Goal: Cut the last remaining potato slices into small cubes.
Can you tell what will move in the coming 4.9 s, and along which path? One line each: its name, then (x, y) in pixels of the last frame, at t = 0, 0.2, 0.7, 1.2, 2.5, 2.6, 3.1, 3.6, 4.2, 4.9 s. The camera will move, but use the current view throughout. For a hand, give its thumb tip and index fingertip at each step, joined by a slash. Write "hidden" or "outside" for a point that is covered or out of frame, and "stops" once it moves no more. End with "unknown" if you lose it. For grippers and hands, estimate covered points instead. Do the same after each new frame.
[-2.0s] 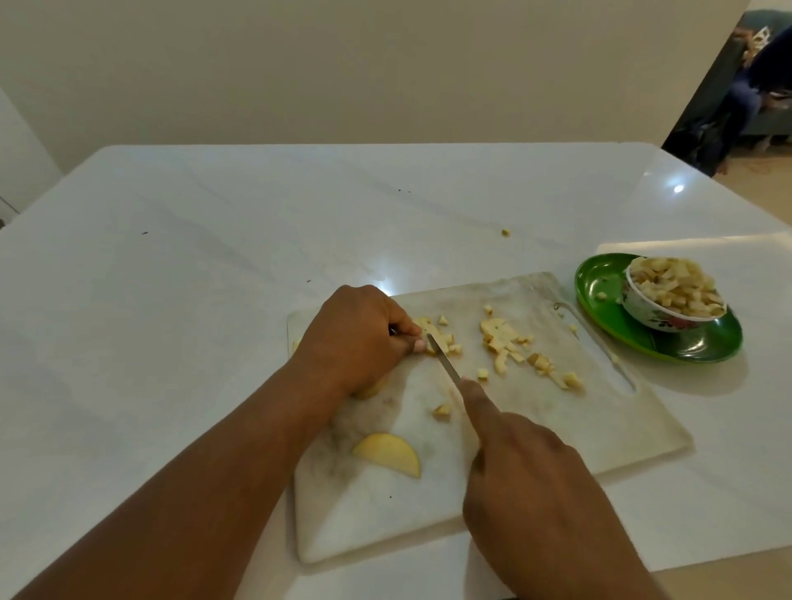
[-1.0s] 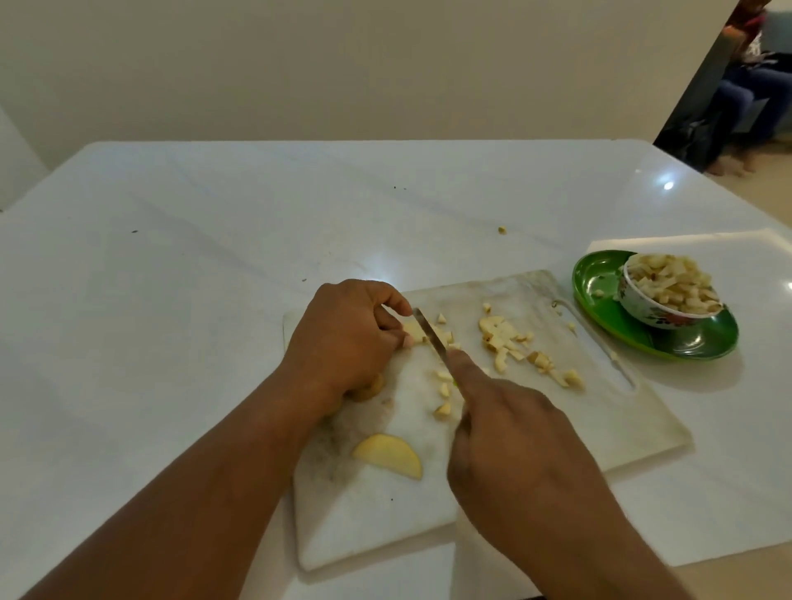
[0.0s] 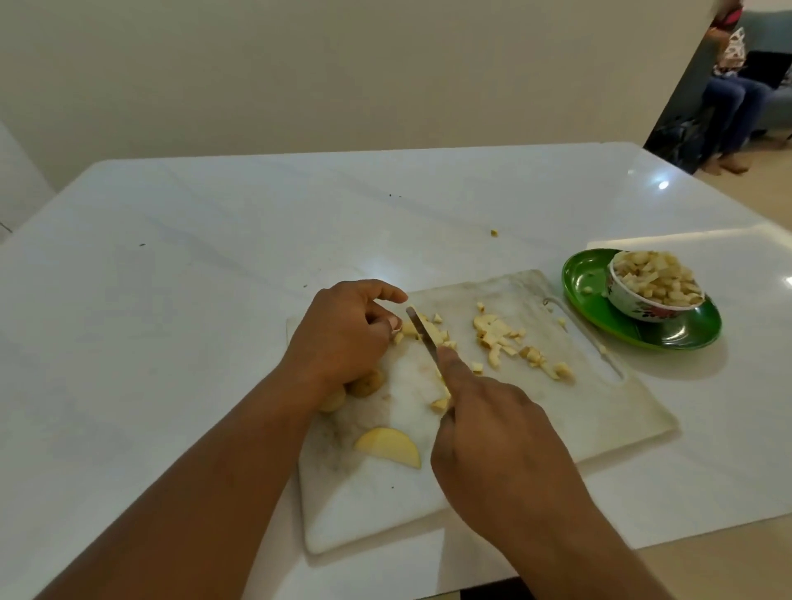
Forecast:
knife with green handle: (437, 354) (415, 363) (428, 369) (473, 424) (448, 377) (488, 370) (465, 364) (469, 394) (432, 372) (442, 390)
half-moon potato slice: (391, 445) (391, 445) (391, 445) (396, 456) (388, 327) (389, 333) (412, 352) (414, 347) stops
left hand: (389, 312)/(406, 293) (381, 317)/(396, 290) (400, 360)/(390, 348) (406, 489)/(403, 444) (394, 302)/(392, 301) (395, 309)/(396, 310) (401, 350)/(401, 341) (409, 339)/(402, 339) (399, 337)/(404, 338) (394, 334)/(402, 337)
right hand: (457, 398)/(448, 312) (429, 411)/(425, 323) (448, 409)/(438, 325) (503, 478)/(490, 381) (478, 423)/(463, 336) (524, 426)/(511, 337) (494, 410)/(473, 328) (495, 449)/(481, 354) (457, 426)/(439, 339) (465, 444)/(449, 349)

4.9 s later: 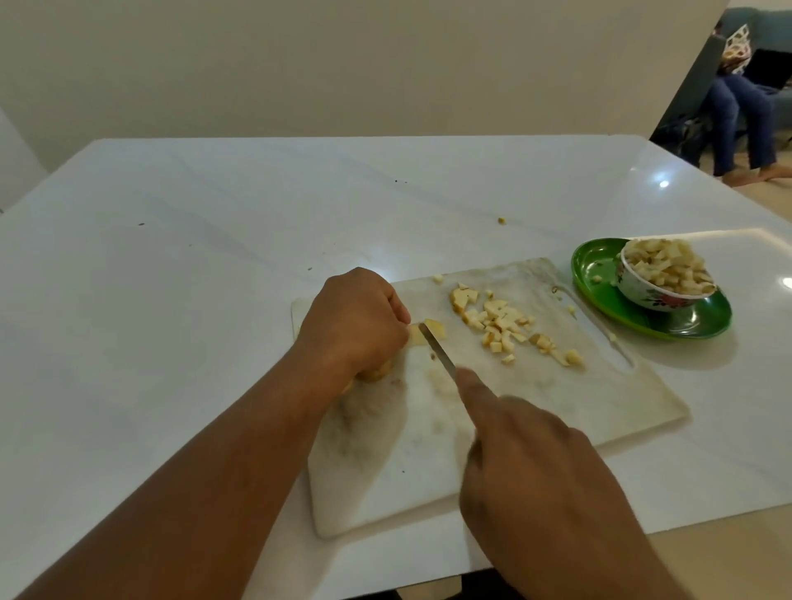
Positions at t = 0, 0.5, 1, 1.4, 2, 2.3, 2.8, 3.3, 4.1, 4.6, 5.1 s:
knife with green handle: (453, 371) (452, 386) (431, 363) (483, 339) (423, 299) (436, 278) (447, 326) (441, 326) (426, 340) (438, 346) (488, 340)
half-moon potato slice: (424, 332) (427, 328) (428, 331) (427, 330) (424, 320) (421, 315) (425, 322) (427, 327) (429, 318) hidden hidden
brown-skinned potato end piece: (376, 370) (376, 370) (376, 370) (376, 370) (376, 370) (376, 370) (376, 370) (376, 370) (376, 370) (376, 370) (395, 369)
left hand: (401, 318)/(409, 320) (396, 328)/(394, 294) (401, 327)/(394, 288) (396, 313)/(401, 300) (421, 331)/(420, 318) (437, 337)/(412, 313) (427, 329)/(424, 314) (427, 316)/(424, 303) (380, 267)/(398, 241) (377, 385)/(381, 344) (402, 383)/(403, 352)
right hand: (476, 425)/(461, 330) (476, 439)/(462, 339) (454, 424)/(440, 329) (491, 359)/(488, 289) (427, 325)/(439, 321) (443, 304)/(456, 309) (463, 374)/(455, 290) (454, 373)/(448, 289) (444, 398)/(441, 306) (455, 401)/(456, 309) (510, 381)/(497, 305)

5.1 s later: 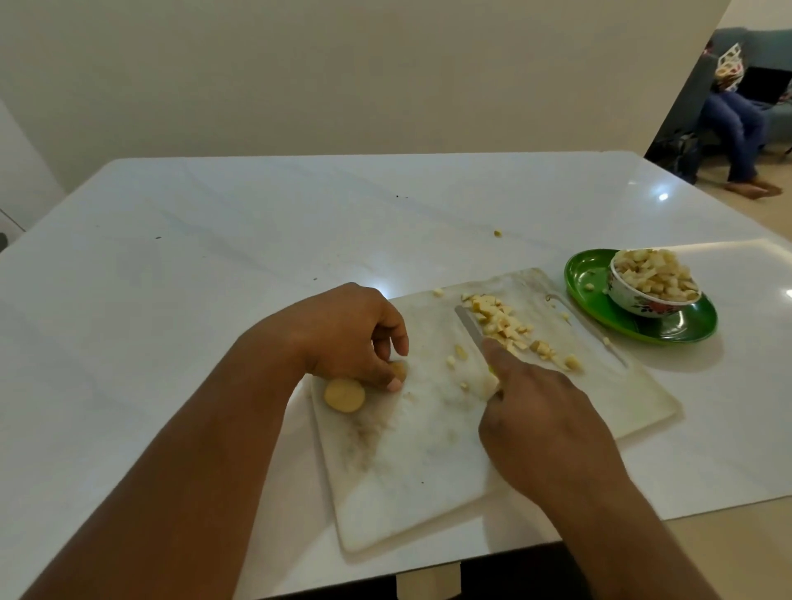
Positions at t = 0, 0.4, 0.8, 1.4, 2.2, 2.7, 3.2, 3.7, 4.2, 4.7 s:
knife with green handle: (483, 344) (474, 378) (517, 385) (460, 367) (473, 377) (458, 361) (450, 355) (472, 368) (449, 367) (475, 318)
brown-skinned potato end piece: (396, 371) (397, 364) (413, 345) (427, 349) (439, 347) (437, 347) (438, 346) (440, 346) stops
left hand: (402, 385)/(403, 355) (395, 346)/(407, 345) (415, 354)/(421, 333) (419, 343)/(416, 337) (438, 340)/(427, 336) (435, 341)/(425, 341) (438, 344)/(425, 339) (429, 344)/(427, 341) (426, 334)/(426, 333) (430, 336)/(437, 323)
right hand: (503, 381)/(491, 311) (502, 412)/(488, 336) (543, 420)/(516, 352) (484, 408)/(466, 325) (491, 428)/(482, 339) (473, 424)/(463, 334) (469, 414)/(458, 325) (489, 430)/(477, 334) (460, 426)/(457, 334) (462, 341)/(487, 338)

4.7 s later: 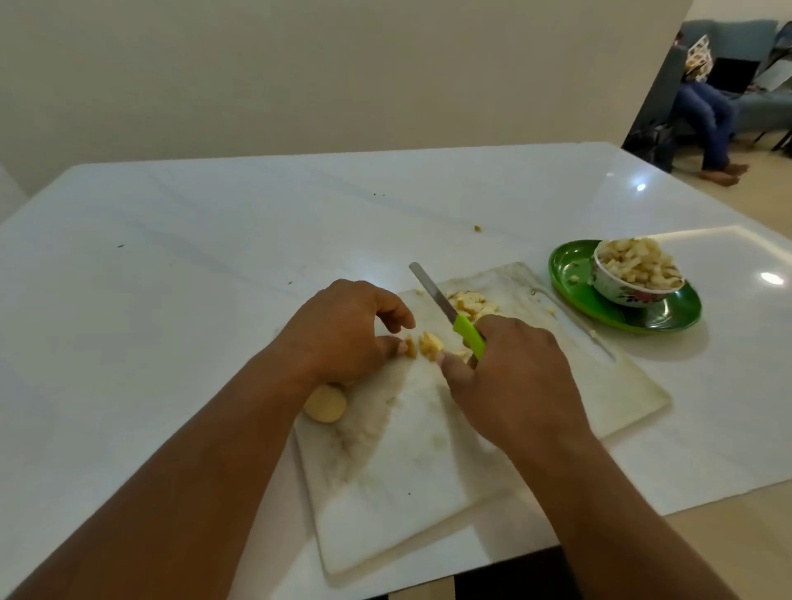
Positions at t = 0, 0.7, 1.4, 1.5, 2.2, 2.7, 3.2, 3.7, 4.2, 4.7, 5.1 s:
knife with green handle: (455, 319) (421, 300) (457, 365) (454, 365) (471, 383) (454, 368) (470, 366) (470, 392) (443, 369) (468, 385) (453, 378)
left hand: (411, 339)/(417, 326) (421, 352)/(408, 321) (430, 345)/(413, 336) (437, 340)/(426, 327) (425, 337)/(427, 328) (431, 333)/(418, 339) (420, 333)/(418, 337) (419, 331)/(414, 335) (413, 332)/(411, 336) (400, 330)/(411, 334) (384, 330)/(418, 317)
right hand: (442, 344)/(469, 339) (427, 326)/(423, 317) (470, 396)/(464, 321) (469, 397)/(464, 323) (489, 416)/(474, 336) (469, 401)/(457, 326) (481, 398)/(467, 321) (480, 414)/(466, 332) (456, 404)/(444, 324) (479, 416)/(470, 334) (469, 413)/(451, 337)

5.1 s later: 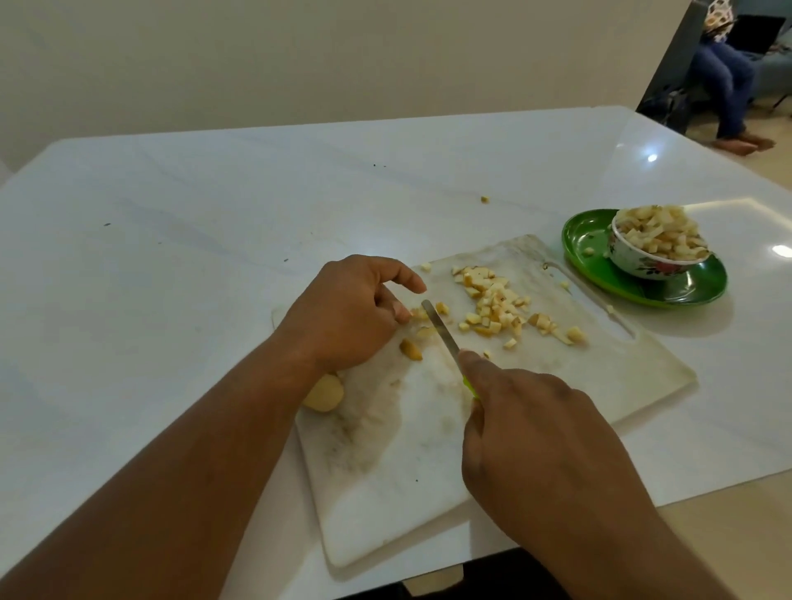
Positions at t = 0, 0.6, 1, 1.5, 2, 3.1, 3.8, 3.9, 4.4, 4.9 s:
knife with green handle: (459, 356) (490, 398) (464, 384) (478, 377) (495, 369) (446, 362) (491, 328) (505, 329) (467, 338) (476, 340)
potato slice with rough skin: hidden hidden hidden hidden hidden (309, 329) (409, 341) (410, 340) (419, 325) (418, 306)
left hand: (385, 306)/(420, 291) (418, 320)/(415, 326) (420, 321)/(418, 324) (433, 316)/(426, 306) (414, 300)/(419, 302) (320, 363)/(308, 326) (421, 361)/(404, 321) (426, 354)/(410, 317) (429, 323)/(412, 312) (415, 297)/(404, 299)
right hand: (476, 393)/(457, 311) (503, 423)/(480, 336) (476, 415)/(460, 330) (492, 392)/(463, 328) (506, 387)/(483, 322) (463, 384)/(441, 317) (512, 351)/(481, 293) (525, 348)/(495, 291) (487, 359)/(453, 308) (489, 348)/(456, 293)

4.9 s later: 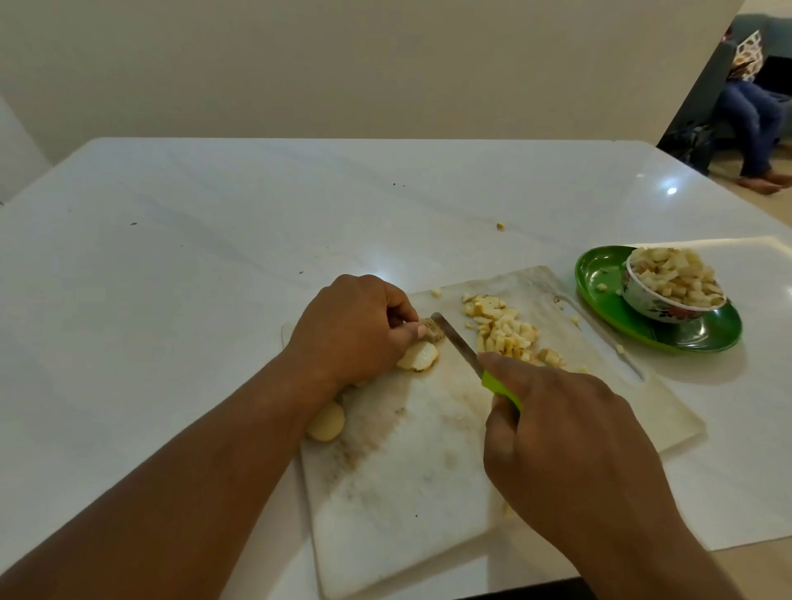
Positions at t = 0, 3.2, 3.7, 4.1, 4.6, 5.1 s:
knife with green handle: (484, 374) (490, 384) (482, 402) (453, 365) (445, 352) (472, 376)
right hand: (496, 383)/(468, 324) (498, 378)/(475, 325) (482, 422)/(476, 330) (466, 399)/(453, 320) (461, 391)/(438, 326) (476, 395)/(466, 322)

